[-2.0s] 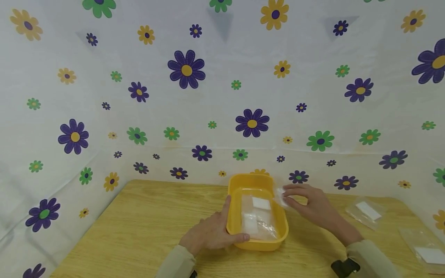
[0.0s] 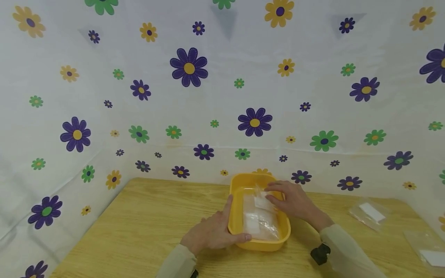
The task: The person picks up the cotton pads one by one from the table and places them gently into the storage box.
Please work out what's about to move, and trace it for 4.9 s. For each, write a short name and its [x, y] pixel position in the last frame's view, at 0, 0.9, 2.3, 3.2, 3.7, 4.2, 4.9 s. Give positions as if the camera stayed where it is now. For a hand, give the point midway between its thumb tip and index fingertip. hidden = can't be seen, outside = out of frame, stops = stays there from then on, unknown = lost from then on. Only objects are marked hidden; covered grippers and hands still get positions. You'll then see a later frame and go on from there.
cotton pad in clear bag: [371, 213] [371, 213] [371, 213] [371, 213] [368, 211] [364, 217] [362, 215]
right hand: [266, 192] [278, 197] [323, 202] [351, 199] [358, 200] [356, 211] [356, 213]

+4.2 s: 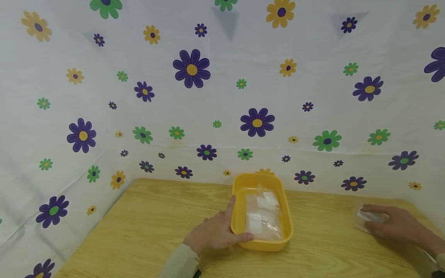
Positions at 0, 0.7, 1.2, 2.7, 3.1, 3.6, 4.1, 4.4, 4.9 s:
cotton pad in clear bag: [369, 217] [366, 216] [364, 215] [325, 199] [313, 198] [295, 199] [280, 200] [271, 205] [266, 210]
right hand: [360, 212] [360, 214] [361, 213] [327, 201] [315, 202] [300, 203] [286, 205] [277, 209] [268, 212]

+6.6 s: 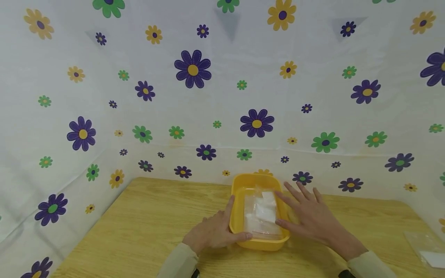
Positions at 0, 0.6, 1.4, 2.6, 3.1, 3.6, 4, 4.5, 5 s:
cotton pad in clear bag: [430, 255] [430, 255] [430, 255] [430, 255] [430, 255] [406, 251] [400, 250] [399, 248] [397, 246]
right hand: [276, 204] [302, 205] [334, 210] [375, 216] unknown

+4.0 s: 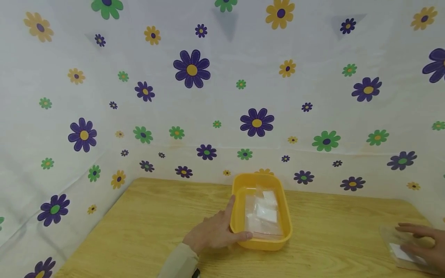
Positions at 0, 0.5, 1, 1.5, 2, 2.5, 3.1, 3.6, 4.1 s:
cotton pad in clear bag: [401, 249] [400, 247] [398, 246] [397, 244] [392, 239] [383, 232] [352, 219] [330, 211] [312, 204]
right hand: [392, 233] [389, 239] [394, 241] [392, 237] [389, 235] [380, 229] [353, 220] [333, 213] [315, 207]

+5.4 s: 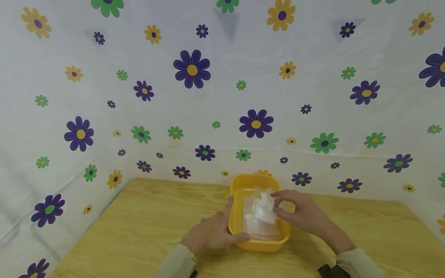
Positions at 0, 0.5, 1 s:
cotton pad in clear bag: [269, 205] [260, 207] hidden
right hand: [274, 208] [262, 211] unknown

